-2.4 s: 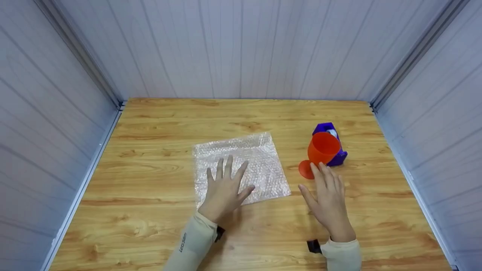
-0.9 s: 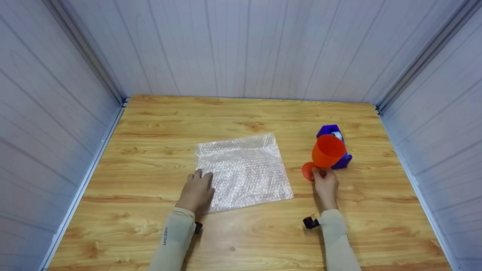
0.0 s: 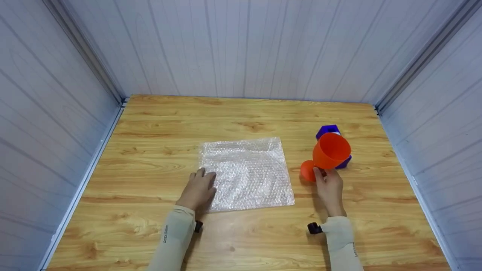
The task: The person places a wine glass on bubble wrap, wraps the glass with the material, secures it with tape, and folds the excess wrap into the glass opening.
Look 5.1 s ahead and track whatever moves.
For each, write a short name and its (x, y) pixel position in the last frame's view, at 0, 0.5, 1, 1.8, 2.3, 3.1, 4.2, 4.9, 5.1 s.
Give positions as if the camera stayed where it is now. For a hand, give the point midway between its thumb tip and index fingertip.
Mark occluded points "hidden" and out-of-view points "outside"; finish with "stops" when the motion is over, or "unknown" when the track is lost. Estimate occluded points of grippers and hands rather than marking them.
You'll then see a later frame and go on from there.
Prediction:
orange plastic wine glass: (327, 156) (316, 148) (309, 151) (287, 154) (270, 159) (236, 167) (227, 171) stops
clear bubble wrap sheet: (246, 174) (246, 173) (256, 176) (261, 177) stops
left hand: (213, 179) (213, 180) (223, 181) (227, 183) (218, 177) stops
right hand: (314, 168) (304, 160) (297, 163) (275, 171) (262, 178) (234, 187) (223, 188) (224, 185) (226, 182)

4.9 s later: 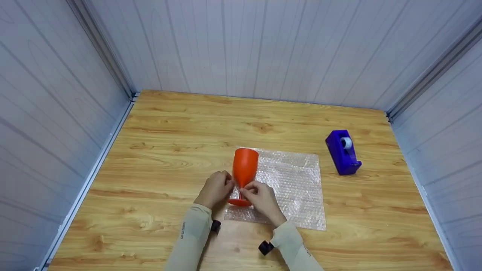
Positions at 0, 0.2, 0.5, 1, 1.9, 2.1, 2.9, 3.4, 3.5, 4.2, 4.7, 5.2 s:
orange plastic wine glass: (243, 175) (243, 175) (244, 175) (244, 174) (247, 174) (248, 175) (252, 175) (254, 175) (255, 175) (258, 176) stops
left hand: (230, 180) (230, 179) (231, 177) (231, 173) (235, 169) (236, 169) (241, 167) (244, 166) (244, 166) (248, 166) stops
right hand: (239, 189) (242, 186) (245, 180) (246, 176) (250, 175) (252, 175) (257, 174) (259, 174) (260, 174) (261, 174) stops

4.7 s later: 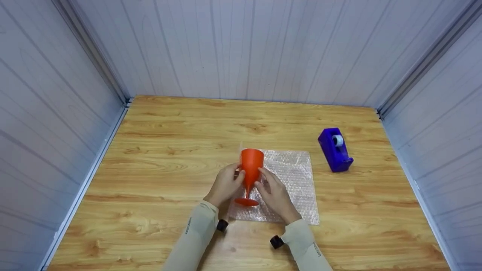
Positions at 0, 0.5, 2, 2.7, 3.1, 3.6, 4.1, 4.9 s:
orange plastic wine glass: (251, 175) (252, 174) (257, 175) (259, 175) (260, 175) (262, 175) (264, 175) (266, 175)
left hand: (242, 166) (244, 166) (246, 163) (248, 165) (250, 165) (253, 164) (258, 165) (261, 165)
right hand: (255, 174) (256, 174) (260, 173) (263, 174) (264, 174) (266, 174) stops

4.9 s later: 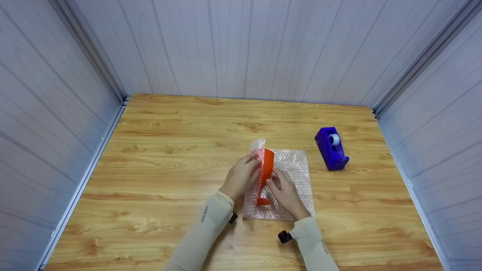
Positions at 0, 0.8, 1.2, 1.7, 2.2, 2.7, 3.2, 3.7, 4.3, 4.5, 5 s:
left hand: (259, 164) (260, 164) (262, 163) (264, 163) (266, 164) (266, 164) (262, 164) (266, 164) (270, 166) stops
right hand: (266, 172) (266, 170) (269, 171) (270, 171) (272, 170) (270, 171) (272, 170) (274, 171) (277, 171) (278, 171) (281, 170)

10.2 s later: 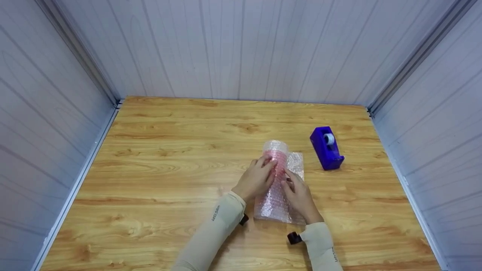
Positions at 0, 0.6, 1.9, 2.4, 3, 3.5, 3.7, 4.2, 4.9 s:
left hand: (273, 165) (276, 166) (277, 168) (282, 170) (284, 171) (286, 172) (288, 173) (290, 174) (283, 166)
right hand: (280, 173) (283, 172) (281, 173) (283, 174) (284, 175) (286, 176) (287, 176) (290, 175) (291, 175)

